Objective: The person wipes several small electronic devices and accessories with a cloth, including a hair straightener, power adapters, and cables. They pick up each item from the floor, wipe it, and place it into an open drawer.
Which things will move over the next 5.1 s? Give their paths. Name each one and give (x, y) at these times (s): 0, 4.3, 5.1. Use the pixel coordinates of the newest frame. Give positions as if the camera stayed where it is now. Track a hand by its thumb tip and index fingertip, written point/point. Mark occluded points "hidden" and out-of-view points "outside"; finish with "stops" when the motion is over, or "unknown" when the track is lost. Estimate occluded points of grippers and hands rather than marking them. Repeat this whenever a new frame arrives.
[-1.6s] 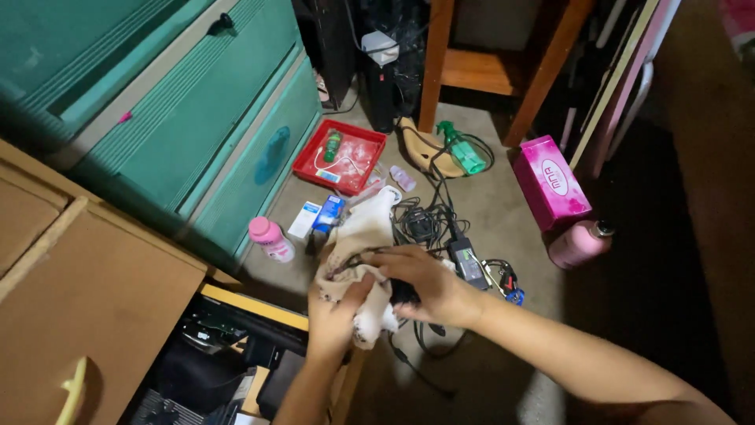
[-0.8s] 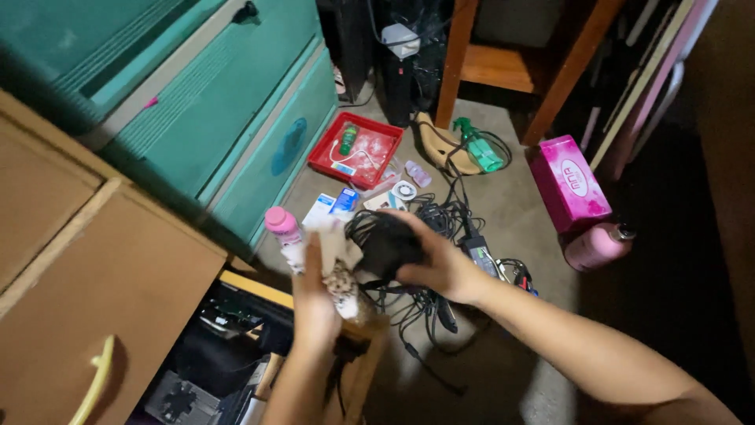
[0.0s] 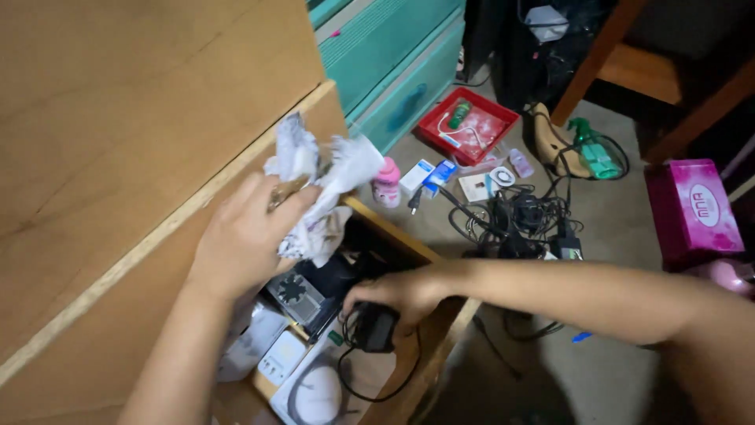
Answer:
white patterned cloth: (316, 195) (297, 203) (401, 250)
black power adapter with thin cord: (374, 327) hidden (371, 351)
black plug adapter with wrapped cord: (527, 213) (573, 97) (463, 241)
left hand: (316, 240)/(313, 190) (281, 243)/(289, 192) (412, 185)/(412, 183)
right hand: (397, 345)/(349, 311) (607, 110)/(587, 92) (448, 275)/(434, 195)

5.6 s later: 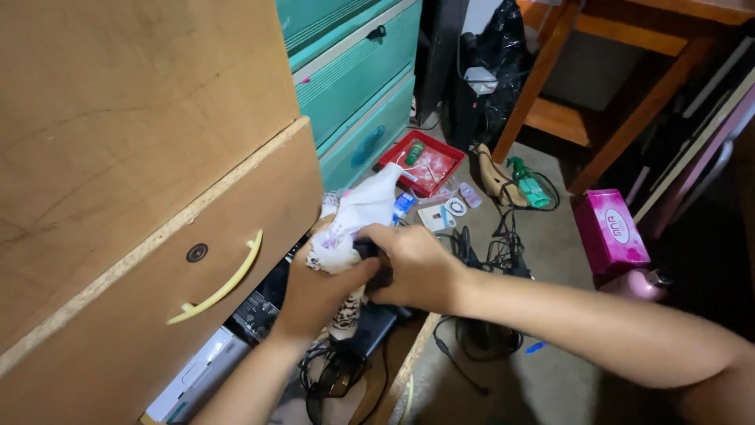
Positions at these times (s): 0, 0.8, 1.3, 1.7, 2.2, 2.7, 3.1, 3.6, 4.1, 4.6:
white patterned cloth: (352, 230) (329, 227) (306, 190) (301, 219) (269, 230) (323, 237) (297, 223) (222, 183) (231, 187) (252, 207)
black plug adapter with wrapped cord: (375, 262) (358, 257) (336, 244) (331, 254) (319, 214) (400, 150) (362, 179) (306, 297) (278, 409) (292, 402)
left hand: (393, 259)/(364, 223) (349, 232)/(325, 221) (256, 229)/(301, 219) (256, 211)/(282, 220) (294, 197)/(280, 181) (324, 208)/(341, 178) (336, 222)/(304, 214) (260, 224)/(234, 210) (245, 221)/(238, 218) (260, 241)/(253, 260)
right hand: (374, 291)/(359, 241) (378, 276)/(352, 216) (319, 282)/(332, 215) (342, 264)/(336, 270) (301, 265)/(320, 192) (398, 163)/(356, 150) (344, 189)/(348, 169) (296, 329)/(316, 280) (279, 416)/(299, 391) (403, 207)/(398, 210)

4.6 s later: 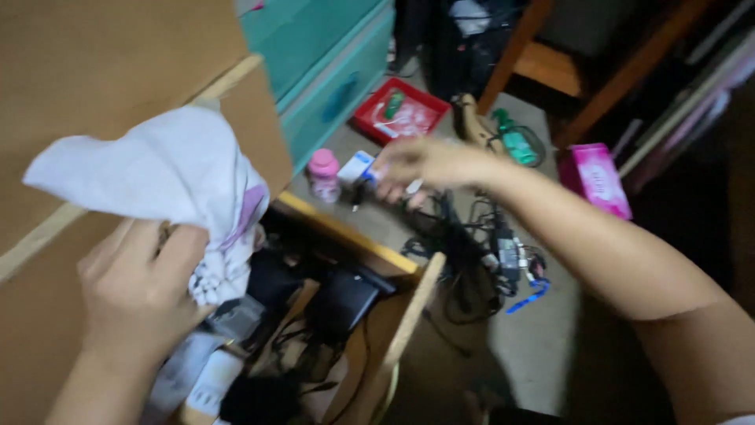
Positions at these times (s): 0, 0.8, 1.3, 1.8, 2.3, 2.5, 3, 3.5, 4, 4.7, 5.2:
white patterned cloth: (183, 189) (369, 215) (367, 214) (413, 214) (417, 219) (413, 218) (428, 215) (296, 188) (223, 206) (239, 197) (232, 197)
bunch of small cables and metal accessories with blue strap: (531, 274) (511, 269) (530, 226) (448, 221) (444, 220) (463, 221) (523, 125) (542, 106) (313, 294) (344, 316) (340, 319)
left hand: (199, 231)/(193, 255) (385, 241)/(367, 234) (383, 236)/(363, 228) (432, 199)/(419, 197) (451, 211)/(429, 207) (418, 199)/(405, 199) (442, 234)/(428, 211) (299, 230)/(300, 198) (219, 244)/(199, 252) (218, 242)/(218, 226) (202, 243)/(212, 240)
right hand: (379, 176)/(373, 178) (506, 270)/(520, 261) (525, 218)/(526, 221) (452, 231)/(452, 223) (449, 230)/(448, 223) (458, 206)/(447, 207) (537, 126)/(524, 112) (527, 65)/(556, 58) (329, 282)/(308, 293) (364, 328)/(348, 321) (337, 314)/(333, 302)

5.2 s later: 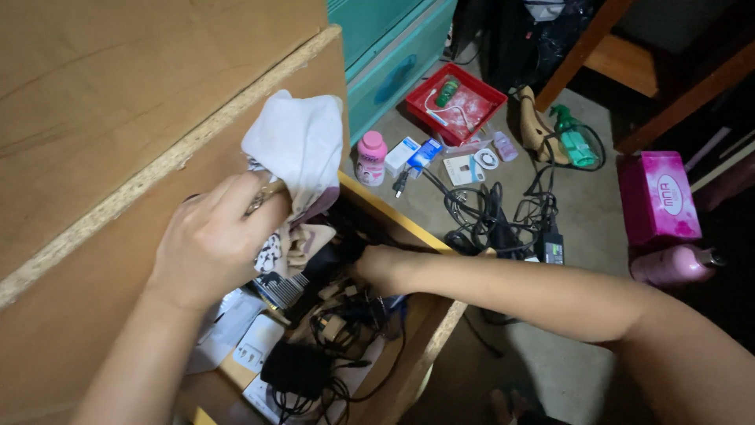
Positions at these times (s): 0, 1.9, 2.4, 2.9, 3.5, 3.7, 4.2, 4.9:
white patterned cloth: (295, 165) hidden hidden (274, 170) (266, 180) (272, 175) (337, 148) (381, 101)
bunch of small cables and metal accessories with blue strap: (375, 301) (363, 287) stops
black hair straightener: (499, 234) (499, 234) (508, 246) (497, 240) (702, 111) (666, 89) (616, 58) (439, 121)
black laptop power brick with cable: (551, 250) (574, 263) (563, 256) stops
right hand: (371, 296)/(368, 284) (555, 239)/(578, 232) (508, 201)/(510, 204) (495, 216)/(497, 217) (727, 111)/(704, 110) unknown

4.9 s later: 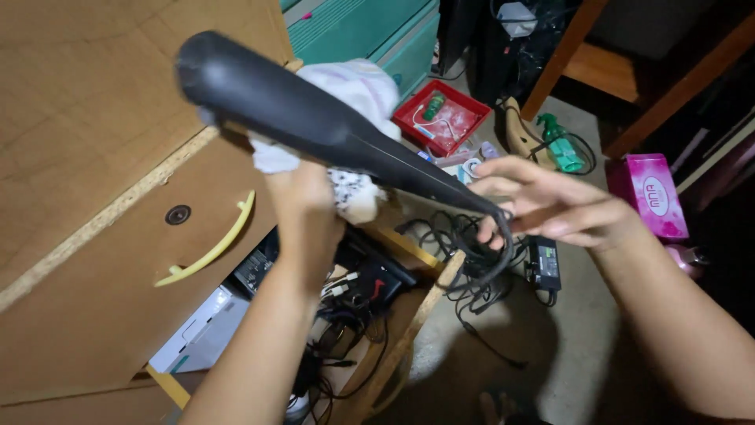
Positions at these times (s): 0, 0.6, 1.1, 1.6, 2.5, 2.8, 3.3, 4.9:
white patterned cloth: (342, 118) (289, 116) (415, 160) (428, 132) (410, 150) (431, 172) (451, 184) (349, 209)
black hair straightener: (342, 132) (407, 133) (435, 94) (343, 104) (353, 106) (382, 116) (411, 128) (245, 130)
left hand: (325, 125)/(325, 125) (278, 105)/(288, 80) (436, 144)/(399, 129) (458, 122)/(422, 100) (416, 174)/(406, 138) (439, 197)/(430, 158) (475, 191)/(451, 167) (256, 315)/(264, 268)
right hand: (537, 235)/(474, 178) (472, 245)/(484, 233) (495, 210)/(484, 197) (465, 238)/(471, 197) (627, 39)/(593, 90) (567, 66)/(559, 117) (473, 202)/(455, 179) (512, 156)/(504, 149)

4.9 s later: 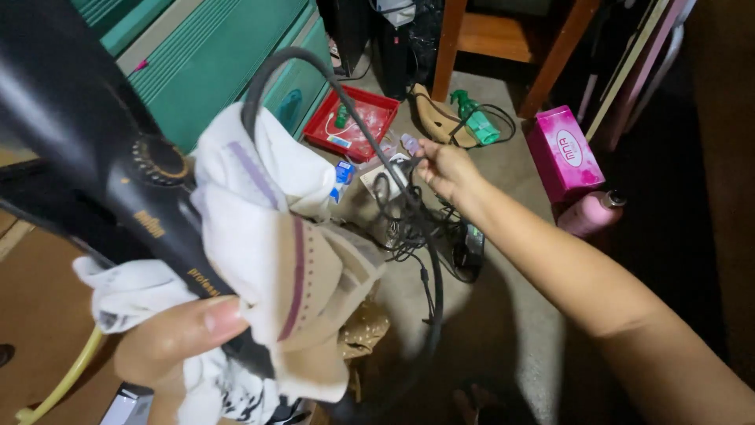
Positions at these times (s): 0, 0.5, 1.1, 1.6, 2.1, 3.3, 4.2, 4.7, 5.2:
white patterned cloth: (271, 248) (248, 251) (117, 189) (99, 202) (72, 220) (265, 142) (202, 159) (138, 182) (111, 209)
black hair straightener: (136, 195) (104, 187) (71, 236) (64, 267) (54, 311) (220, 118) (153, 136) (86, 161) (80, 224)
black laptop power brick with cable: (471, 248) (471, 248) (471, 248) (471, 248) (471, 248) (471, 248) (443, 213) (438, 227) (438, 227)
left hand: (191, 395)/(189, 341) outside/(205, 334) (19, 215)/(51, 107) unknown
right hand: (426, 146)/(418, 140) (425, 152)/(417, 146) (447, 195)/(419, 181) (430, 236)/(410, 191) (450, 124)/(442, 126) (387, 172)/(388, 169) (455, 151)/(430, 153) (455, 158)/(453, 153) (480, 171)/(478, 167)

